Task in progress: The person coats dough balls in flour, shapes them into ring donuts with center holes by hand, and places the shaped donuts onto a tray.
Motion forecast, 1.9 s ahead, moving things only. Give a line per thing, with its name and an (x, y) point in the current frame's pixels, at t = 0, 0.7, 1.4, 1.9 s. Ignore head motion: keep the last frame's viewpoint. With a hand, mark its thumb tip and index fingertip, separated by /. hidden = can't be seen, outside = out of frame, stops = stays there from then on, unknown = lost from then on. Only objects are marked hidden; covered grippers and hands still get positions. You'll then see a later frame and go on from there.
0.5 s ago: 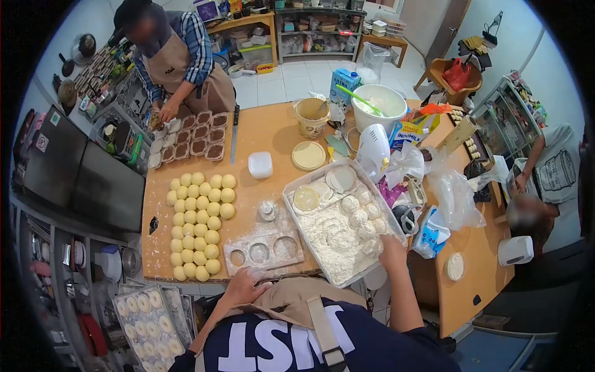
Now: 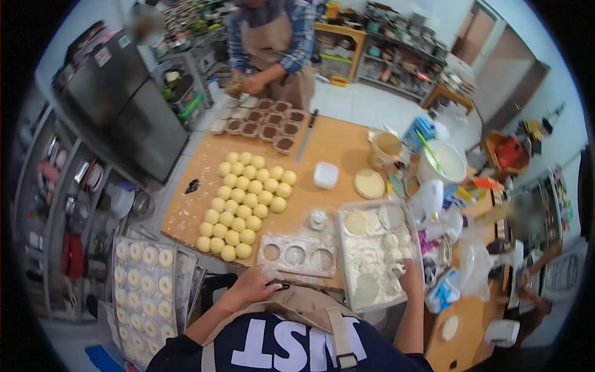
left hand: (279, 288)/(280, 279) (195, 277)/(195, 270) (183, 271)/(183, 263) (195, 262)/(195, 256)
right hand: (396, 271)/(401, 263) (225, 177)/(218, 168) (220, 172)/(218, 165) (212, 178)/(214, 159)

